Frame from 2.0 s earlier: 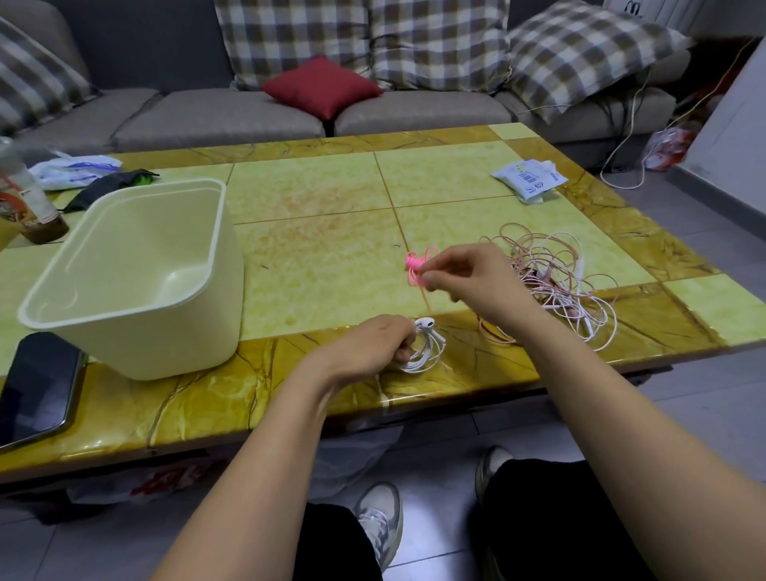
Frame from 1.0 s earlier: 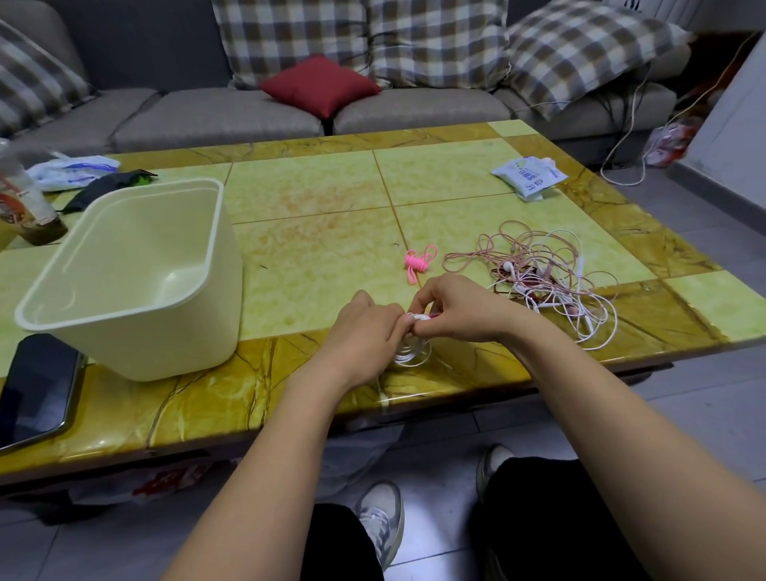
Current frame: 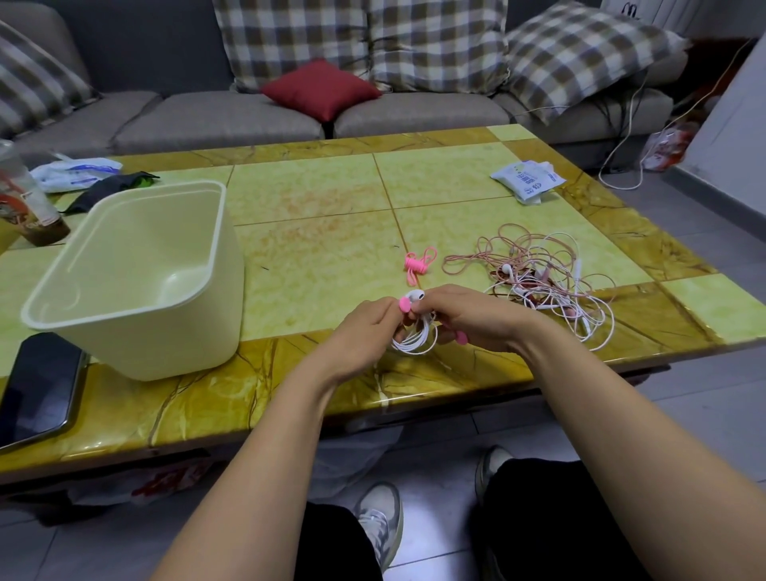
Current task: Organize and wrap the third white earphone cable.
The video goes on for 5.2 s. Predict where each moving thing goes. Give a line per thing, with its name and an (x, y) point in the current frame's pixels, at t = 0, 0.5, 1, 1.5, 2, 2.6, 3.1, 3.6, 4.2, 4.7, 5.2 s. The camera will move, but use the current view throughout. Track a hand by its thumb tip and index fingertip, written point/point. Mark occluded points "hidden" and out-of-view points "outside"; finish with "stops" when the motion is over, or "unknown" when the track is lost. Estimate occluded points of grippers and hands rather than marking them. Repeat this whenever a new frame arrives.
coiled white earphones: (415, 332) (419, 332) (431, 348) (407, 329) (432, 358) (390, 330) (404, 319) (404, 318) (412, 316) (417, 319) (420, 323)
single pink cable tie: (406, 305) (403, 300) (420, 311) (401, 306) (423, 315) (383, 318) (396, 302) (397, 297) (398, 293) (400, 284) (409, 293)
left hand: (406, 297)/(405, 330) (420, 298)/(411, 331) (439, 305)/(408, 349) (390, 282)/(385, 326) (434, 307)/(416, 349) (365, 283)/(386, 322) (381, 278)/(391, 318) (384, 274)/(386, 320) (391, 277)/(394, 322) (403, 283)/(413, 306) (415, 292)/(409, 327)
right hand: (410, 308)/(414, 325) (414, 312)/(415, 326) (426, 298)/(424, 318) (416, 306)/(429, 306) (419, 306)/(415, 305) (391, 317)/(382, 302) (394, 323)/(391, 295) (388, 318)/(394, 314) (404, 300)/(429, 313) (408, 279)/(399, 291) (412, 263)/(414, 277)

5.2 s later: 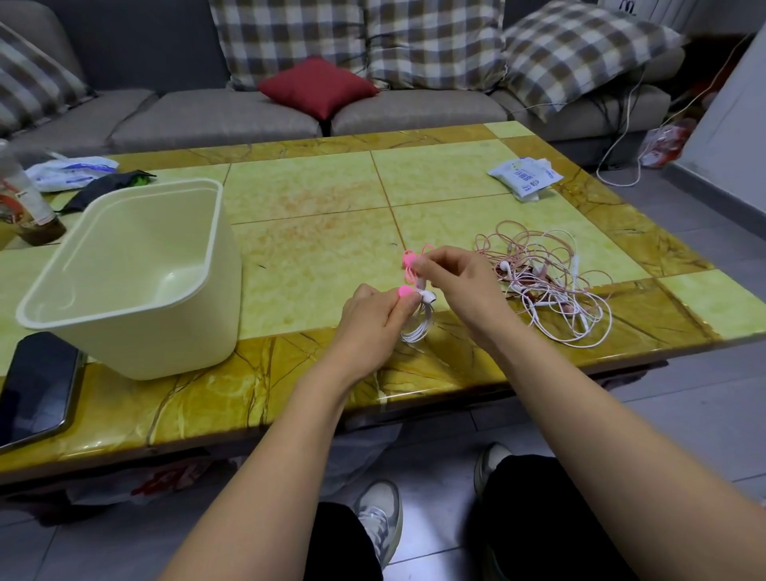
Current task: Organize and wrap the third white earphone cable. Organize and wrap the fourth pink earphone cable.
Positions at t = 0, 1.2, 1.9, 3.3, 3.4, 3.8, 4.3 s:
coiled white earphones: (418, 320) (406, 332) (407, 331) (292, 305) (235, 282) (173, 267) hidden
single pink cable tie: (407, 290) (396, 294) (396, 289) (289, 270) (226, 245) (167, 243) hidden
left hand: (413, 290)/(407, 324) (397, 289)/(392, 330) (391, 290)/(402, 322) (283, 278)/(287, 292) (221, 252)/(233, 268) (149, 251)/(163, 260) (190, 228)/(213, 235)
right hand: (409, 260)/(412, 274) (401, 300)/(393, 289) (396, 286)/(398, 291) (319, 280)/(293, 278) (283, 280)/(262, 270) (208, 294)/(180, 263) (240, 293)/(227, 274)

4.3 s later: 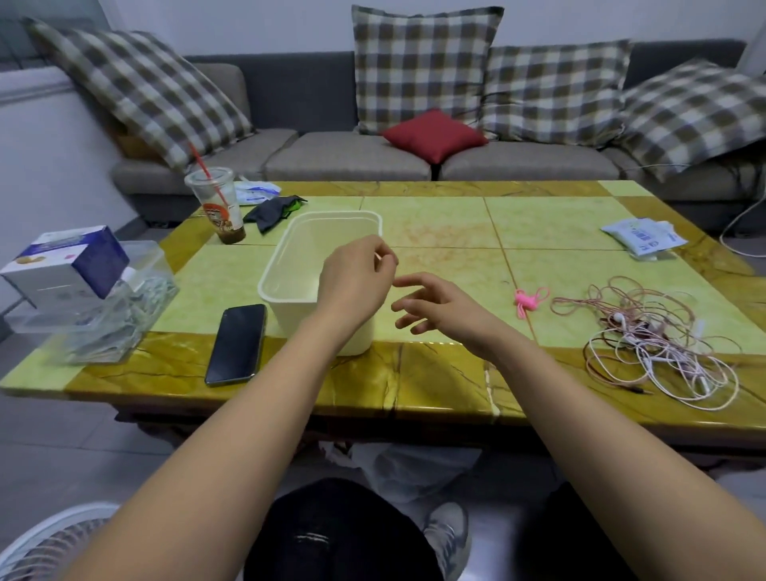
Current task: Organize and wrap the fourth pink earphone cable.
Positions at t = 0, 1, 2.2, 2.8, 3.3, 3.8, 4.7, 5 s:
bunch of pink cable ties: (527, 301) (506, 282) stops
pink earphone cable: (610, 302) (610, 302) (574, 317) (525, 320) (524, 340) (552, 330) (514, 310) (528, 325)
tangle of white and dark red earphones: (656, 346) (667, 341) (660, 326) (665, 343) (627, 334) (636, 333) (673, 353) (669, 354)
left hand: (384, 249)/(393, 256) (507, 309)/(485, 284) (547, 320)/(549, 323) (480, 311)/(484, 310) (483, 324)/(476, 324) (556, 338)/(549, 342) (476, 303)/(480, 310) (518, 319)/(522, 285)
right hand: (403, 301)/(392, 285) (592, 380)/(600, 363) (648, 325)/(656, 297) (582, 330)/(577, 318) (630, 326)/(618, 319) (682, 299)/(673, 268) (577, 313)/(576, 316) (549, 324)/(548, 324)

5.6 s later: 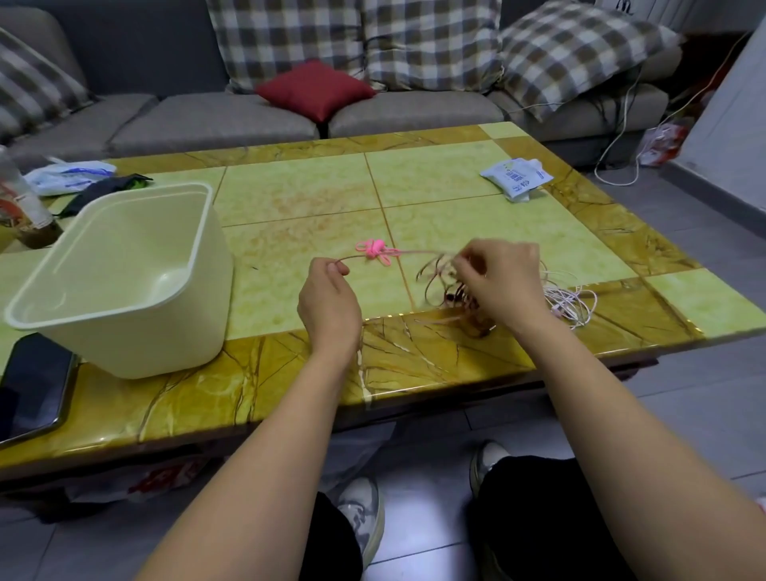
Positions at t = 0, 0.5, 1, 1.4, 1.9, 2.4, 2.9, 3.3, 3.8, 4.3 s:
pink earphone cable: (405, 253) (384, 272) (409, 294) (396, 286) (375, 291) (376, 309) (368, 309) (404, 311) (403, 277) (391, 273)
tangle of white and dark red earphones: (545, 301) (533, 302) (533, 300) (543, 299) (539, 300) (524, 297) (523, 299) (529, 301) (511, 315) (543, 308)
left hand: (322, 266)/(341, 269) (319, 293)/(323, 283) (390, 281)/(400, 288) (331, 251)/(345, 251) (290, 276)/(305, 269) (338, 265)/(344, 276) (327, 289)/(321, 259) (398, 299)/(399, 297) (369, 268)/(372, 275) (331, 267)/(335, 270)
right hand: (456, 256)/(456, 264) (436, 266)/(438, 274) (423, 309)/(430, 318) (448, 254)/(455, 252) (460, 284)/(457, 274) (395, 297)/(383, 296) (402, 281)/(403, 281) (414, 313)/(412, 292) (493, 278)/(498, 267) (447, 271)/(449, 281)

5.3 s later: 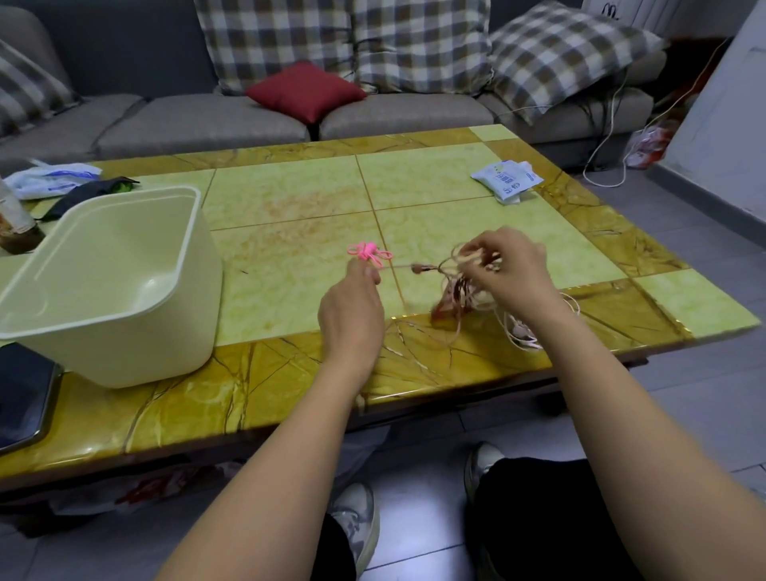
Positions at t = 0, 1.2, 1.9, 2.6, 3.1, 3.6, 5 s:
pink earphone cable: (401, 321) (383, 315) (412, 279) (363, 307) (369, 325) (381, 285) (373, 295)
tangle of white and dark red earphones: (493, 303) (502, 292) (538, 299) (504, 303) (504, 303) (527, 293) (477, 295)
left hand: (360, 265)/(367, 272) (318, 307)/(322, 296) (396, 273)/(398, 287) (328, 267)/(343, 272) (311, 289)/(278, 265) (350, 271)/(365, 280) (341, 277)/(355, 272)
right hand: (460, 259)/(463, 251) (424, 284)/(429, 306) (451, 269)/(451, 270) (492, 269)/(501, 232) (425, 338)/(433, 332) (440, 297)/(439, 304) (455, 284)/(442, 233)

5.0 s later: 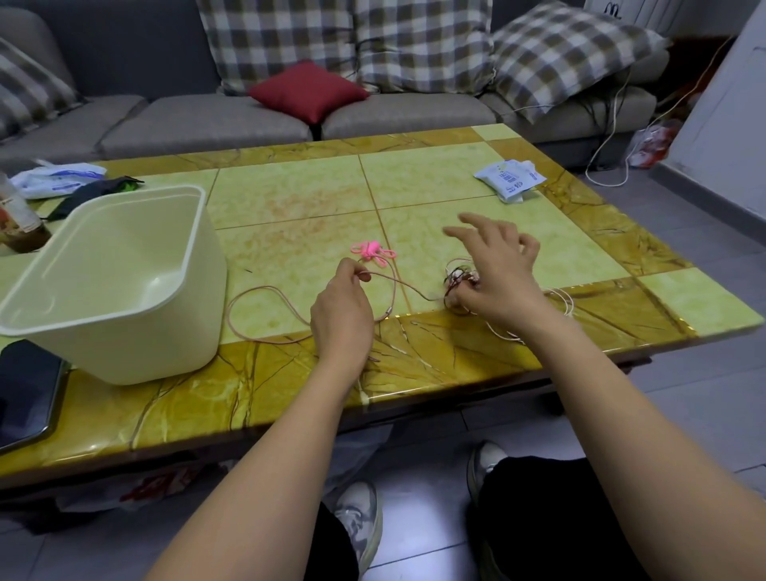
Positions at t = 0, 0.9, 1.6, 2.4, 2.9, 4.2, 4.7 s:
pink earphone cable: (377, 294) (336, 313) (314, 326) (313, 326) (310, 327) (306, 319) (330, 321)
tangle of white and dark red earphones: (481, 294) (524, 304) (506, 307) (506, 305) (507, 226) (495, 266) (495, 266)
left hand: (346, 275)/(359, 270) (413, 302)/(419, 262) (384, 272)/(388, 276) (352, 272)/(358, 275) (358, 269)/(365, 272) (387, 287)/(389, 235) (410, 290)/(415, 296)
right hand: (459, 282)/(445, 232) (425, 289)/(420, 297) (489, 266)/(489, 258) (487, 314)/(527, 247) (526, 208)/(530, 211) (422, 279)/(418, 281) (417, 294)/(421, 284)

